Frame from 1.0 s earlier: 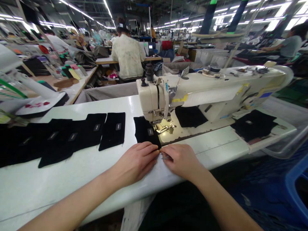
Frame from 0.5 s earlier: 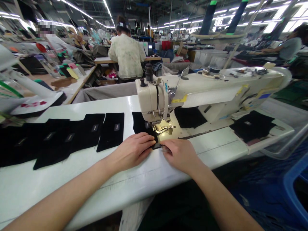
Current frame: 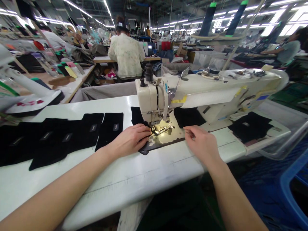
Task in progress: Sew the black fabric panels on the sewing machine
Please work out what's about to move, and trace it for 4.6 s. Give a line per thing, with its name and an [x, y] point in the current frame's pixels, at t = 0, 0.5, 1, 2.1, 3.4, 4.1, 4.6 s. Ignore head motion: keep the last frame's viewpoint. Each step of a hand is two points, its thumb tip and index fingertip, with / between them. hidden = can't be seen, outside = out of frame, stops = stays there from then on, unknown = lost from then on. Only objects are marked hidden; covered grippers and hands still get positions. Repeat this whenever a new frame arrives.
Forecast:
black fabric panel with label: [139, 119] [137, 115] [131, 115] [125, 121] stops
black fabric panel with label: [189, 117] [187, 117] [194, 116] [157, 171] [149, 162] [148, 161] [148, 159]
small metal thread snips: [189, 133] [194, 124] [215, 120] [188, 177] [176, 192] [172, 190] [170, 185]
left hand: [148, 139]/[154, 136] [147, 135]/[153, 133] [140, 136]/[145, 131] [154, 140]/[154, 137] [148, 130]/[145, 134] stops
right hand: [188, 134]/[184, 130] [190, 124]/[192, 122] [211, 116]/[210, 115] [172, 180]/[175, 186] [172, 180]/[164, 182] [171, 179]/[163, 181] [176, 183]/[165, 181]

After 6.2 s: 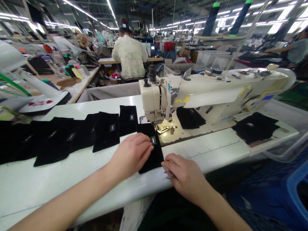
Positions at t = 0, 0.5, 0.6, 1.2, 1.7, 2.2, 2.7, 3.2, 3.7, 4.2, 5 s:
black fabric panel with label: [150, 147] [148, 138] [148, 137] [146, 132] [145, 128] [142, 122] [142, 118] [140, 116] [139, 116] [129, 123] [115, 129]
black fabric panel with label: [191, 118] [191, 118] [191, 118] [191, 118] [191, 118] [191, 118] [191, 118] [191, 118] [191, 118] [191, 118] [187, 125]
small metal thread snips: [169, 175] [167, 166] [167, 164] [165, 156] [162, 149] [163, 148] [166, 152] [165, 153] [168, 152] [185, 139] [197, 158]
left hand: [152, 147]/[152, 147] [156, 170]/[161, 161] [156, 169]/[161, 160] [156, 161]/[160, 152] [155, 153]/[159, 146] [154, 145]/[157, 140] [153, 139]/[156, 135] [152, 135]/[155, 131] [150, 130]/[153, 129] [132, 129]/[128, 119] [176, 151]/[180, 156]
right hand: [172, 170]/[163, 169] [168, 162]/[160, 160] [167, 161]/[160, 158] [164, 153]/[159, 150] [163, 146]/[158, 143] [163, 145]/[159, 141] [168, 151]/[162, 146] [167, 150]/[161, 146] [170, 151]/[161, 146] [183, 138]/[177, 134] [193, 149]/[188, 142]

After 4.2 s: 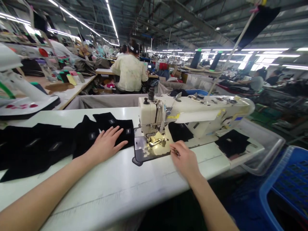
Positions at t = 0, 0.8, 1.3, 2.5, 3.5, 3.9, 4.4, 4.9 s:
black fabric panel with label: [123, 133] [108, 139] stops
black fabric panel with label: [180, 132] [178, 138] [159, 172] [143, 177] [143, 173] [143, 173] [143, 171] [143, 161]
small metal thread snips: [176, 152] [186, 169] [192, 194] [172, 205] [166, 199] [166, 201] [164, 197] [166, 205]
left hand: [126, 141]/[123, 129] [168, 162]/[172, 167] [157, 161]/[156, 156] [146, 145]/[146, 143] [145, 141]/[144, 141] [145, 141]/[143, 139] [145, 140]/[143, 138] [148, 197]/[156, 188]
right hand: [174, 150]/[169, 147] [183, 160]/[179, 154] [174, 188]/[175, 197] [166, 198]/[157, 194] [165, 191]/[158, 193] [166, 194]/[159, 195] [167, 194]/[158, 194] [168, 197]/[158, 194]

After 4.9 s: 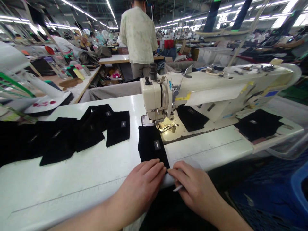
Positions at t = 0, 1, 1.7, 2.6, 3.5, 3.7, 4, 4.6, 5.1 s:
black fabric panel with label: [152, 147] [149, 130] [144, 119] [139, 113] [130, 119] stops
black fabric panel with label: [192, 118] [192, 118] [192, 118] [189, 118] [175, 169] [165, 203] [165, 162] [158, 161] [157, 155]
small metal thread snips: [178, 187] [168, 156] [163, 140] [202, 117] [214, 154] [222, 176] [212, 161] [190, 177] [191, 168]
left hand: [160, 180]/[167, 172] [159, 156]/[162, 150] [154, 139]/[158, 136] [152, 131]/[156, 129] [166, 198]/[175, 156] [171, 206]/[172, 190] [150, 146]/[147, 147] [157, 131]/[155, 132] [157, 130]/[153, 130]
right hand: [180, 180]/[169, 177] [169, 154]/[163, 151] [163, 138]/[159, 137] [203, 119]/[202, 117] unknown

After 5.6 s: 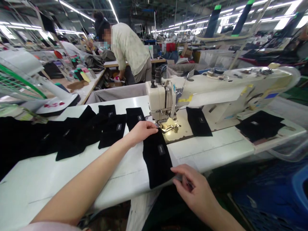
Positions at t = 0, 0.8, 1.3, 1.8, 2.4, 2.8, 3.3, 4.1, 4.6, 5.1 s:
black fabric panel with label: [157, 157] [157, 155] [157, 154] [157, 153] [156, 151] [156, 150] [155, 148] [155, 136] [153, 132] [152, 128]
small metal thread snips: [186, 182] [182, 181] [180, 180] [178, 179] [175, 176] [174, 177] [174, 172] [170, 162] [170, 157] [169, 150]
left hand: [159, 131]/[158, 131] [156, 128]/[152, 131] [156, 127]/[152, 131] [156, 127]/[152, 130] [156, 126]/[151, 129] [156, 126]/[150, 128] [155, 124]/[150, 127] [160, 149]/[159, 150] [162, 160]/[166, 154] [161, 153]/[164, 149]
right hand: [178, 179]/[171, 173] [179, 174]/[172, 174] [179, 174]/[172, 174] [179, 175]/[172, 175] [178, 176]/[170, 173] [175, 175]/[170, 172] [175, 171]/[169, 169] [171, 161]/[167, 159] [171, 156]/[166, 153] [169, 148]/[165, 146]

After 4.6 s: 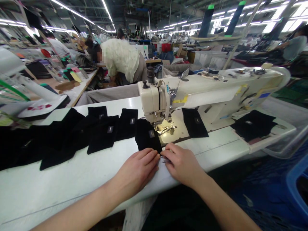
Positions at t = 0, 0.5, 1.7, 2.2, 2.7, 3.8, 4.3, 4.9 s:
black fabric panel with label: [148, 136] [146, 132] [142, 119] [140, 117] [139, 117] [134, 159] [125, 171] [119, 146]
small metal thread snips: [167, 161] [165, 153] [163, 149] [163, 149] [162, 149] [139, 134] [131, 142] hidden
left hand: [158, 165]/[162, 159] [157, 158]/[160, 152] [154, 140]/[155, 136] [153, 136]/[155, 133] [152, 137]/[155, 133] [135, 191]/[142, 176] [112, 200]/[122, 195] [95, 155]/[107, 151]
right hand: [168, 160]/[162, 157] [165, 152]/[161, 150] [165, 148]/[160, 144] [166, 148]/[160, 144] [166, 148]/[160, 144] [141, 138]/[139, 135] [133, 140]/[134, 140] [131, 131]/[135, 127]

